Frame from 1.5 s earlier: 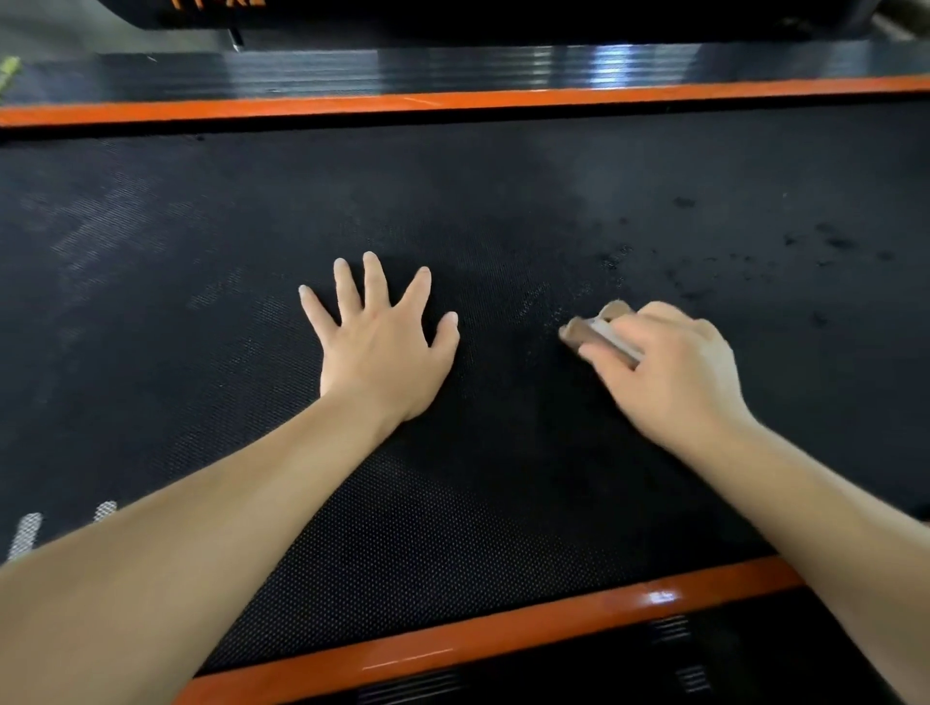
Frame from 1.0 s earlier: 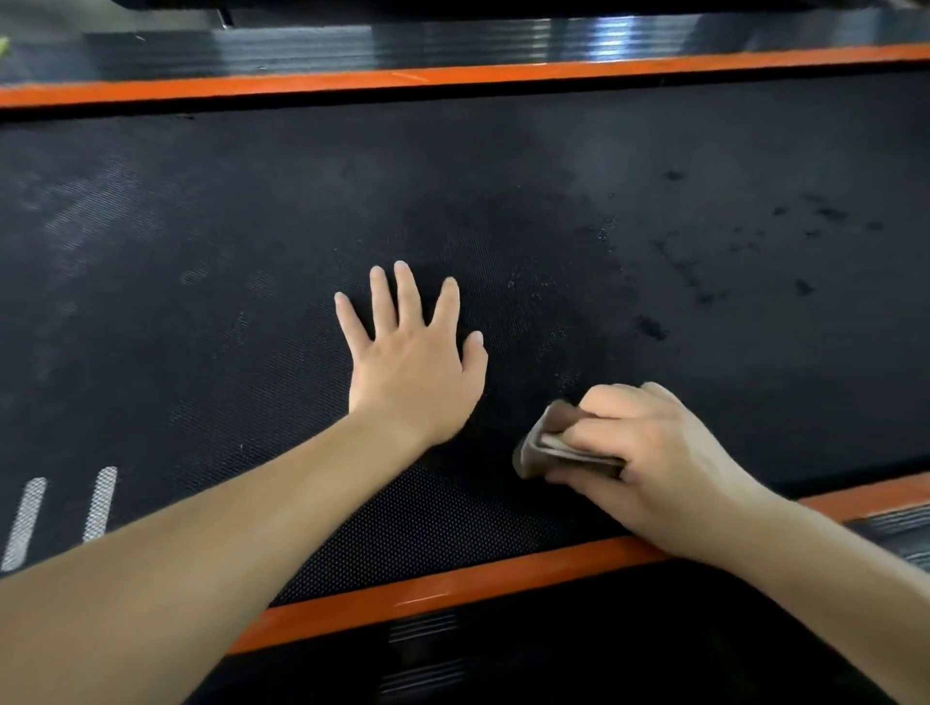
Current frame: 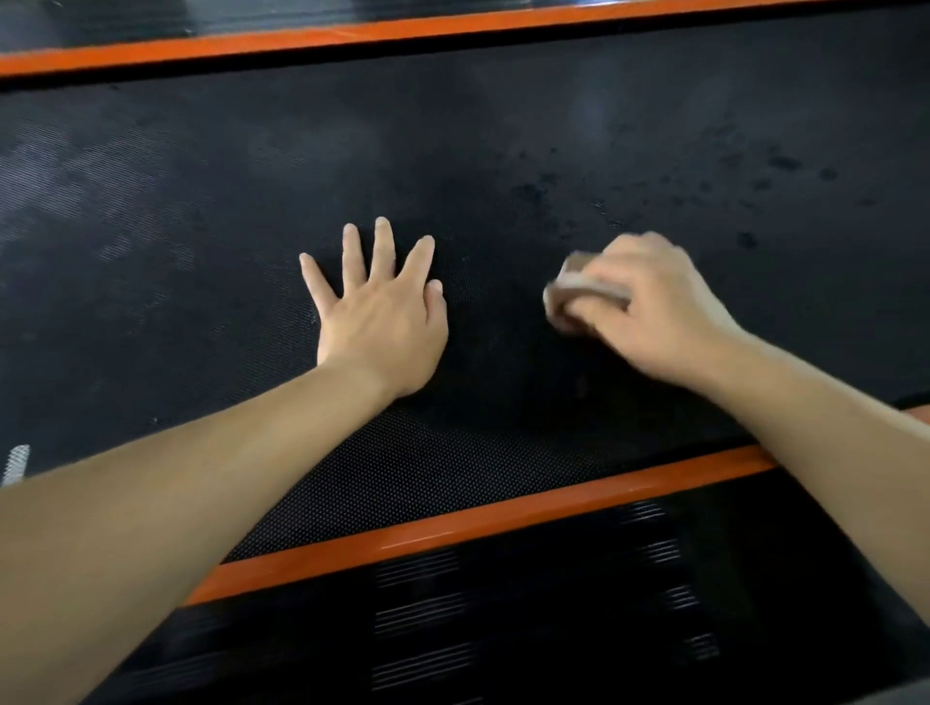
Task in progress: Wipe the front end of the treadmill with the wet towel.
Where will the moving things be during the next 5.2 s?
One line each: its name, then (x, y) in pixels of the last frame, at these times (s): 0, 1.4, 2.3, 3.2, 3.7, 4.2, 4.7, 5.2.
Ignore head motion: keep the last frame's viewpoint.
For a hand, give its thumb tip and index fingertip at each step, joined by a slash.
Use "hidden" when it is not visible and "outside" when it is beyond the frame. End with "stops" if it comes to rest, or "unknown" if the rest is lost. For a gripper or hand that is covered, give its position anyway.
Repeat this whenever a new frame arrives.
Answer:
folded brown and grey towel: (581, 292) (530, 203) (543, 124) (491, 116) (490, 74) (444, 78) (510, 31) (510, 72)
left hand: (428, 283)/(420, 236) (461, 284)/(428, 230) (468, 220)/(435, 175) (473, 217)/(435, 172) stops
right hand: (568, 296)/(565, 295) (521, 214)/(522, 201) (529, 127)/(539, 122) (484, 123)/(487, 123) (488, 75)/(495, 69) (440, 82)/(443, 71) (505, 37)/(518, 31) (507, 72)/(512, 64)

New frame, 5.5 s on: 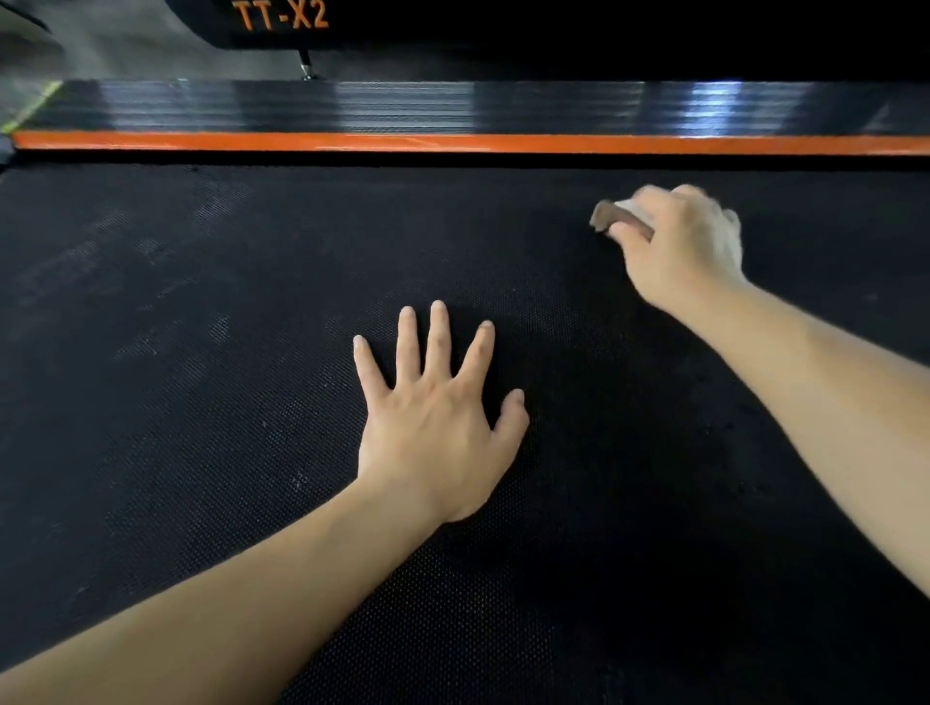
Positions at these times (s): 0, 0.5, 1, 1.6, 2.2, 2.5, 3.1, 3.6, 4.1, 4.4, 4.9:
folded brown and grey towel: (625, 217) (612, 315) (683, 297) (652, 485) (726, 490) (770, 544) outside (841, 570) (779, 608) (739, 486) (742, 420)
left hand: (517, 389)/(483, 316) (516, 385)/(483, 314) (515, 388)/(483, 315) (513, 390)/(479, 319) (510, 390)/(477, 321) (510, 390)/(475, 322) (509, 388)/(478, 336) (604, 452)/(551, 377) (616, 455)/(554, 378) (620, 456)/(576, 374) (624, 454)/(579, 371)
right hand: (617, 220)/(631, 214) (603, 329)/(602, 314) (678, 299)/(684, 294) (640, 509)/(631, 486) (715, 503)/(712, 484) (745, 561)/(746, 533) outside (789, 570)/(831, 598) (758, 647)/(757, 611) (725, 513)/(741, 464) (726, 431)/(733, 410)

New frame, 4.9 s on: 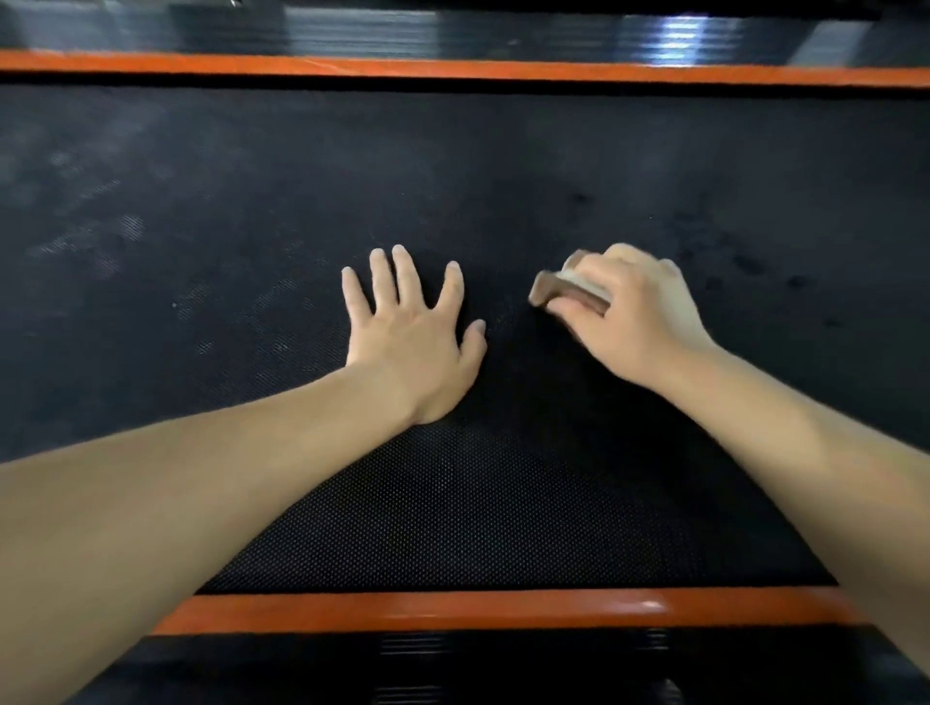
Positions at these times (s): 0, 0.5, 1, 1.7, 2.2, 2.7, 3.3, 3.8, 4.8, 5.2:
folded brown and grey towel: (570, 289) (602, 171) (534, 167) (526, 105) (571, 81) (553, 150) (618, 216) (606, 327) (666, 481) (717, 459)
left hand: (476, 319)/(449, 259) (484, 260)/(465, 209) (486, 257)/(465, 204) (487, 256)/(467, 201) (487, 258)/(466, 201) (487, 256)/(466, 203) (485, 260)/(465, 208) (483, 262)/(463, 210) (557, 350)/(544, 292) (579, 346)/(561, 288)
right hand: (553, 296)/(568, 285) (587, 175)/(602, 174) (519, 176)/(532, 175) (511, 113)/(523, 126) (561, 87)/(578, 91) (538, 161)/(546, 155) (608, 217)/(624, 214) (590, 337)/(595, 331) (657, 501)/(663, 494) (707, 477)/(689, 462)

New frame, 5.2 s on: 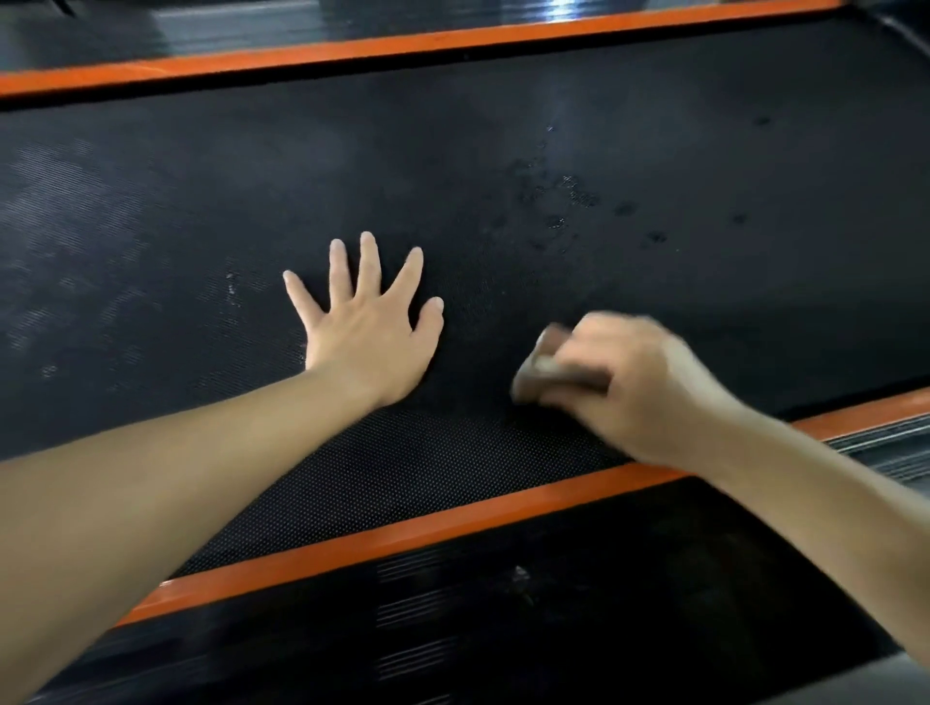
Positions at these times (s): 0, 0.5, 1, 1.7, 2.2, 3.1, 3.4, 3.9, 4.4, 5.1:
folded brown and grey towel: (554, 371) (597, 239) (552, 200) (502, 170) (497, 156) (472, 100) (484, 59) (523, 49) (515, 94) (542, 196)
left hand: (433, 298)/(413, 248) (436, 297)/(411, 246) (439, 298)/(410, 248) (449, 264)/(418, 214) (455, 226)/(422, 186) (467, 216)/(426, 172) (468, 215)/(426, 171) (468, 216)/(425, 173) stops
right hand: (543, 387)/(537, 380) (582, 240)/(594, 236) (536, 202)/(552, 194) (487, 172)/(503, 164) (481, 169)/(490, 160) (460, 110)/(466, 105) (476, 59)/(489, 64) (514, 52)/(528, 57) (508, 101)/(515, 98) (535, 214)/(541, 202)

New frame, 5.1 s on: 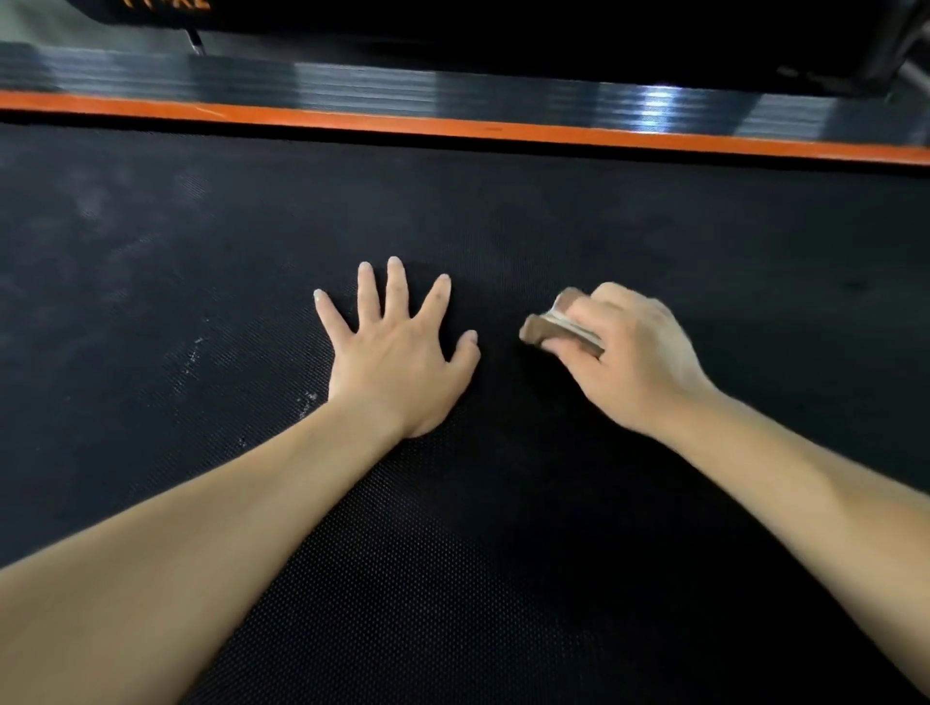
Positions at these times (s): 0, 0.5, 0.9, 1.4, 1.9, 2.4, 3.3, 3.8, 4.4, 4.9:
folded brown and grey towel: (561, 326) (665, 372) (694, 498) (766, 509) (679, 440) (717, 356) (662, 303) (652, 309) (643, 267) (655, 213)
left hand: (468, 331)/(439, 274) (504, 417)/(477, 351) (530, 470)/(495, 384) (535, 465)/(497, 383) (541, 472)/(502, 381) (536, 470)/(498, 383) (590, 375)/(558, 311) (594, 372)/(563, 312) (613, 329)/(569, 277) (614, 328)/(570, 276)
right hand: (548, 344)/(559, 331) (649, 372)/(659, 374) (676, 511)/(662, 484) (758, 518)/(735, 496) (668, 449)/(674, 434) (702, 356)/(709, 365) (652, 307)/(662, 308) (646, 316)/(644, 309) (634, 273)/(644, 272) (647, 216)/(654, 217)

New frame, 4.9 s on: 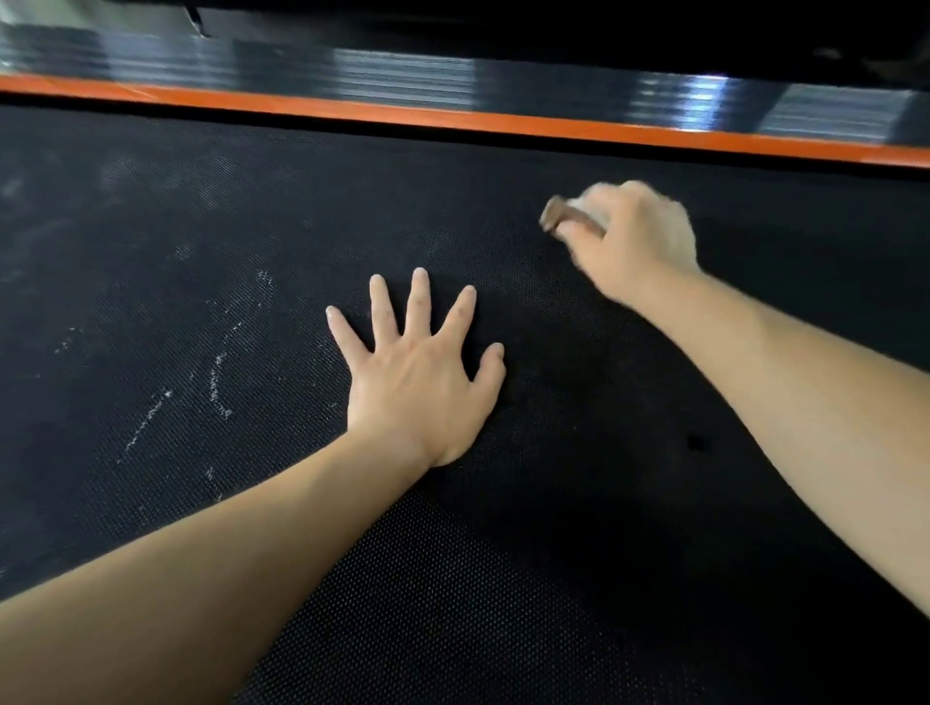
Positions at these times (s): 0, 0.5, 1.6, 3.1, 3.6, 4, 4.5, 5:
folded brown and grey towel: (577, 215) (581, 154) (598, 195) (637, 362) (621, 503) (619, 574) (731, 543) (750, 662)
left hand: (498, 342)/(468, 281) (496, 342)/(465, 278) (495, 342)/(466, 279) (493, 344)/(462, 283) (489, 350)/(459, 289) (499, 372)/(475, 309) (537, 479)/(517, 390) (585, 455)/(572, 374)
right hand: (564, 218)/(579, 219) (571, 154)/(587, 159) (584, 193)/(602, 208) (622, 367)/(637, 358) (610, 521)/(613, 485) (602, 594)/(617, 577) (706, 557)/(701, 525) (738, 680)/(760, 671)

